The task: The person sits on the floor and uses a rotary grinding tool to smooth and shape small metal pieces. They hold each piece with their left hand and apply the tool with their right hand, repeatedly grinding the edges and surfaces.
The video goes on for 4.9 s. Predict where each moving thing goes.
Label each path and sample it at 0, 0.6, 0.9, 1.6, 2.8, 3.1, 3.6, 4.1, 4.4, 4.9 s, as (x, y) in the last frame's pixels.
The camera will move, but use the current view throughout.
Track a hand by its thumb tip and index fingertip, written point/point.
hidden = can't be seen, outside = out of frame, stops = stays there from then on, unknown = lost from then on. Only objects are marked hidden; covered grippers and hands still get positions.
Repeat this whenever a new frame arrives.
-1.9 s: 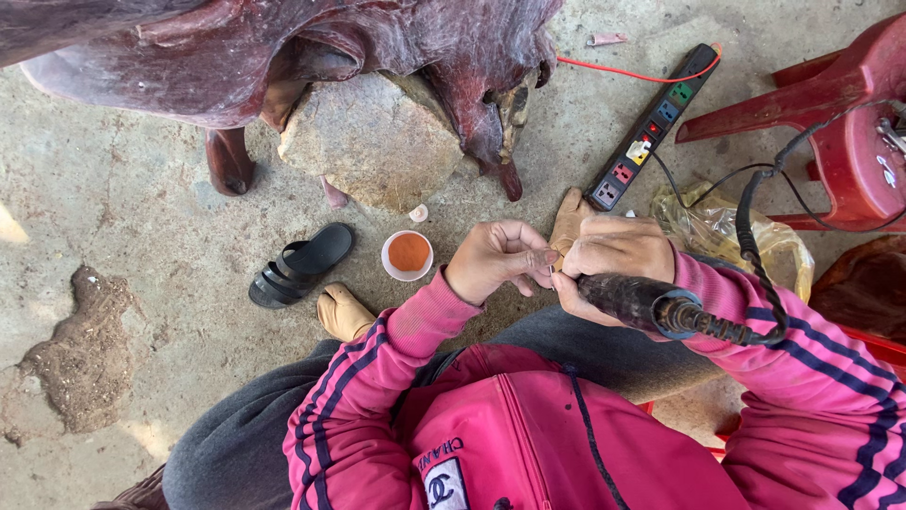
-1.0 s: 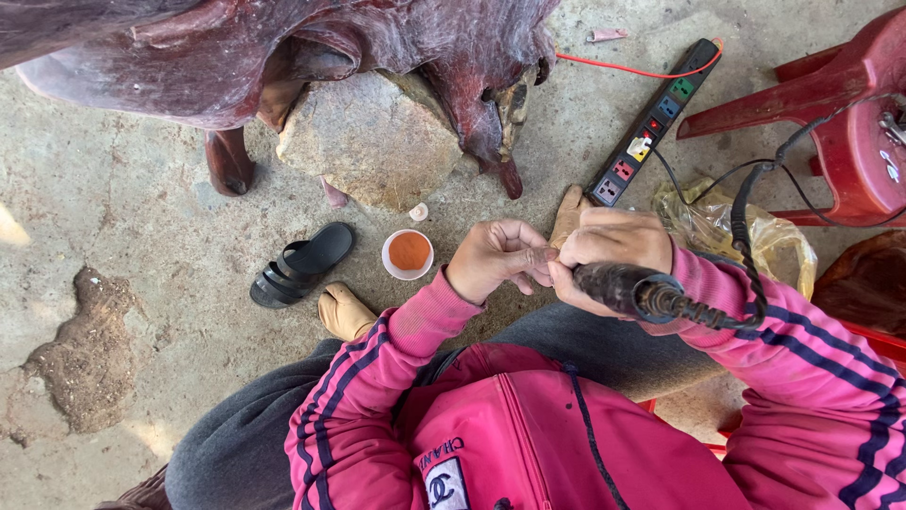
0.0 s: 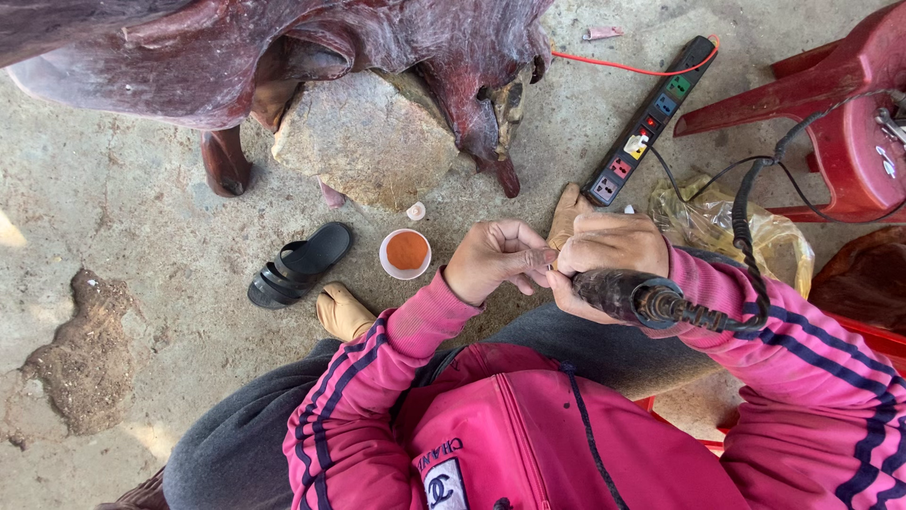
black corded rotary grinding tool: (617, 293) (605, 299) (606, 302) (654, 304) (652, 326) (658, 313) (654, 321) stops
right hand: (554, 271)/(571, 271) (550, 278)/(565, 275) (549, 278)/(566, 274) (570, 273)/(588, 275) (565, 286)/(576, 285) (566, 276)/(581, 275) (566, 276)/(580, 276) (563, 283)/(577, 283) (565, 271)/(582, 275) (562, 282)/(577, 283)

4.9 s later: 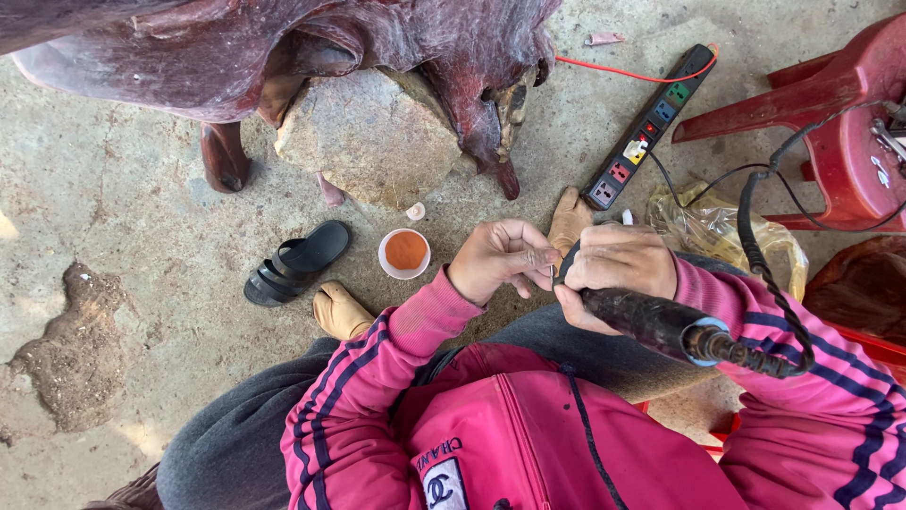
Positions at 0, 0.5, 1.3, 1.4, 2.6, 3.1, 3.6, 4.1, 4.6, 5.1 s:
black corded rotary grinding tool: (646, 319) (646, 316) (648, 294) (648, 299) (671, 274) (647, 313) (651, 314) (651, 296) (645, 302) (663, 292)
right hand: (560, 282)/(576, 283) (562, 286)/(574, 288) (562, 277)/(583, 279) (561, 279)/(581, 281) (573, 260)/(597, 265) (563, 285)/(579, 284) (564, 286)/(582, 288) (570, 266)/(590, 270) (563, 272)/(583, 273) (575, 261)/(596, 267)

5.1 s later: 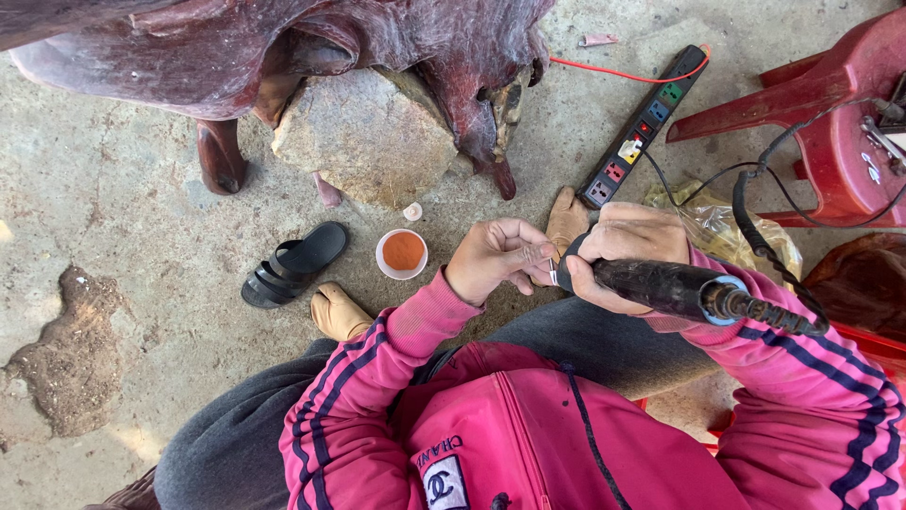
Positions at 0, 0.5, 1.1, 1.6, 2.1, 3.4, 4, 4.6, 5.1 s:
black corded rotary grinding tool: (658, 286) (663, 290) (662, 294) (648, 315) (649, 314) (651, 322) (659, 319) (649, 329) (643, 331)
right hand: (570, 256)/(592, 262) (574, 256)/(595, 264) (573, 263)/(595, 267) (564, 276)/(579, 276) (563, 276)/(575, 276) (563, 281)/(575, 280) (568, 274)/(582, 273) (567, 282)/(577, 284) (565, 285)/(571, 286)

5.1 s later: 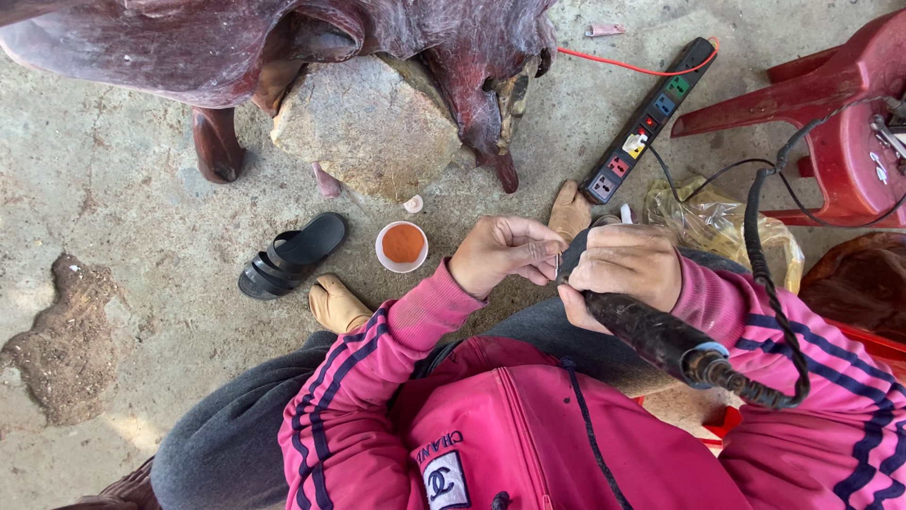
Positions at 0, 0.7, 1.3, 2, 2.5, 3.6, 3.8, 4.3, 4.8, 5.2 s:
black corded rotary grinding tool: (647, 330) (651, 320) (662, 295) (675, 281) (657, 292) (653, 310) (649, 314) (648, 317) stops
right hand: (568, 282)/(575, 283) (567, 281)/(581, 279) (569, 272)/(590, 276) (572, 264)/(594, 269) (568, 272)/(586, 276) stops

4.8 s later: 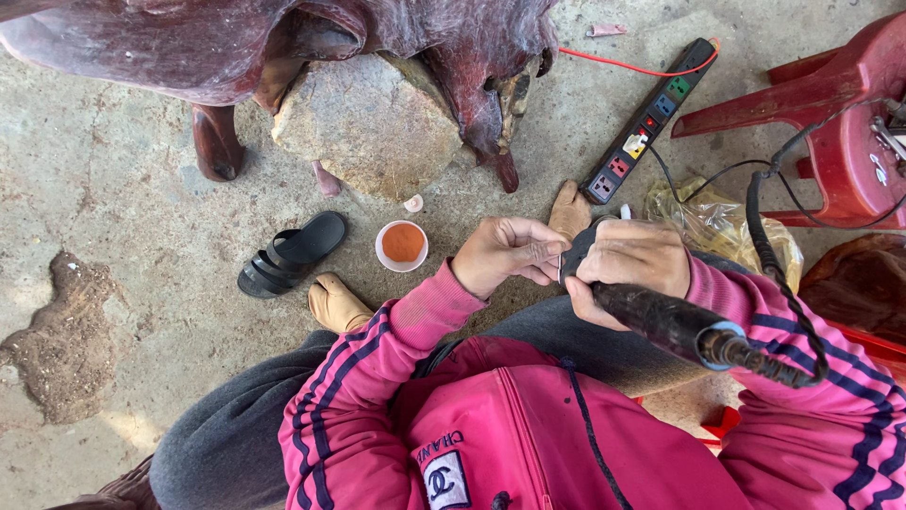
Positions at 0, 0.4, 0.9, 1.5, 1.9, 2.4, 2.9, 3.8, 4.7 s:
black corded rotary grinding tool: (660, 319) (653, 320) (654, 315) (664, 297) (659, 301) (652, 301) (642, 304) (655, 318) (653, 318)

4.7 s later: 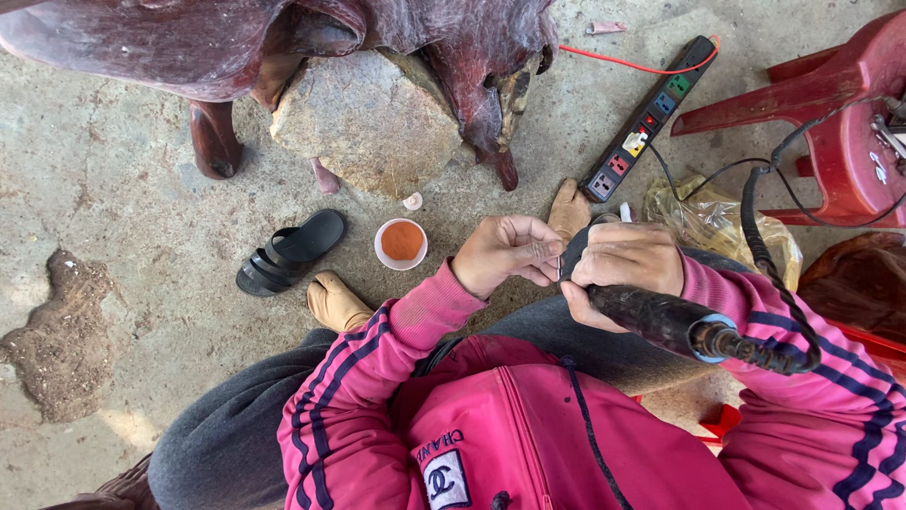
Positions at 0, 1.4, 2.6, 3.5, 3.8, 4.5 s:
black corded rotary grinding tool: (653, 316) (650, 297) (636, 301) (650, 310) (641, 314) (789, 345)
right hand: (566, 279)/(582, 278) (570, 267)/(591, 268) (564, 273)/(582, 272) (570, 272)/(585, 272) (566, 277)/(583, 276) (668, 284)/(691, 295)

